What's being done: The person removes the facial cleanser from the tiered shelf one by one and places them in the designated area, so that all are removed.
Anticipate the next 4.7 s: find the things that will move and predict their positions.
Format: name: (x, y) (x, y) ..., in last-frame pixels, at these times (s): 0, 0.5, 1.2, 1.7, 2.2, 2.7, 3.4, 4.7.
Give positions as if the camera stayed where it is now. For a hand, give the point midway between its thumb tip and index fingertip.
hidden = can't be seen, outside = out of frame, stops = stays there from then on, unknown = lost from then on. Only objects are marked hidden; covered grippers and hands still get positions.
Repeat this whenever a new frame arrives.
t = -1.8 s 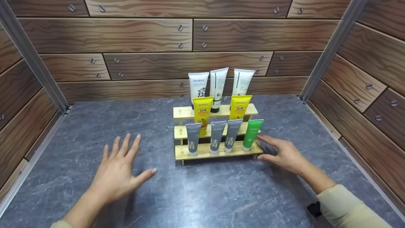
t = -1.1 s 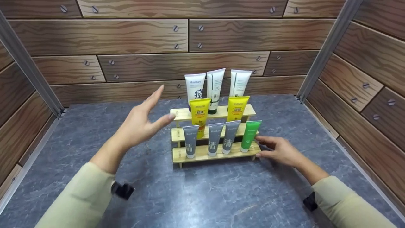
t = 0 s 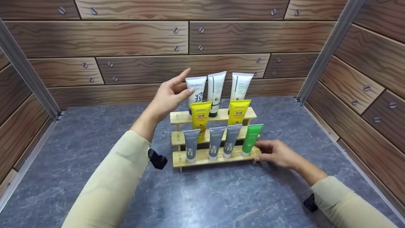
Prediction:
white tube with blue band: (197, 94) (196, 94) (189, 96) (169, 94) (148, 101) (145, 114) (156, 127) (162, 137)
left hand: (199, 83) (200, 87) (191, 84) (171, 82) (152, 90) (151, 104) (161, 117) (168, 128)

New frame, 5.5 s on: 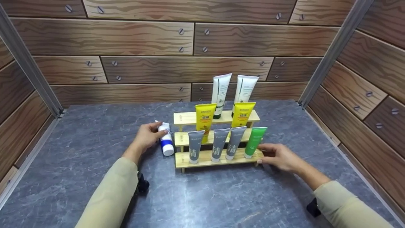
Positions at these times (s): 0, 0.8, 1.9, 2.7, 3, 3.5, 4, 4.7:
left hand: (172, 130) (170, 130) (160, 122) (182, 100) (192, 93) (215, 85) (225, 84) (230, 91)

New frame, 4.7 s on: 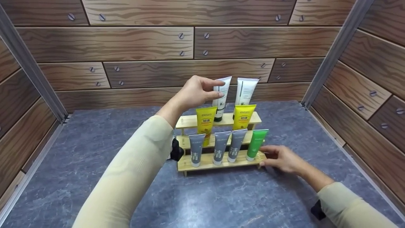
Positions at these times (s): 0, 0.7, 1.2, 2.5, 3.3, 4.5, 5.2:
white tube with dark green cap: (220, 99) (221, 99) (221, 99) (186, 90) (153, 89) (132, 112) (136, 120)
left hand: (230, 94) (231, 95) (231, 95) (194, 82) (159, 78) (137, 101) (142, 107)

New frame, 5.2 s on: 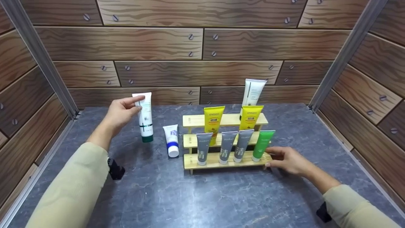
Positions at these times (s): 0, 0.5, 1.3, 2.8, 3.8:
white tube with dark green cap: (145, 118) (147, 123) (150, 129) (156, 141) (157, 141)
left hand: (151, 106) (153, 110) (155, 118) (163, 132) (164, 133)

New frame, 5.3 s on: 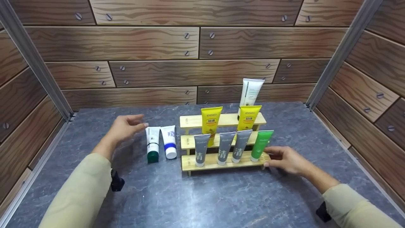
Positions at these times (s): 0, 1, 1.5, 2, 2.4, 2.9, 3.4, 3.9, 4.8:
white tube with dark green cap: (249, 98) (249, 98) (249, 98) (249, 98) (249, 98) (249, 99) (249, 98) (250, 99) (218, 73)
left hand: (154, 123) (184, 91) (206, 86) (228, 81) (246, 83) (256, 87) (259, 93) (258, 95) (227, 65)

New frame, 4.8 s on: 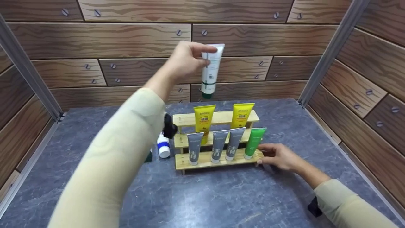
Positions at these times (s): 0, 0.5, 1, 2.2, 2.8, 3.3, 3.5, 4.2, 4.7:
white tube with dark green cap: (211, 71) (177, 67) (148, 80) (114, 115) (116, 126) (120, 132) (121, 134) (125, 140) (125, 143)
left hand: (219, 62) (184, 56) (155, 69) (119, 98) (121, 109) (125, 116) (126, 118) (130, 124) (132, 127)

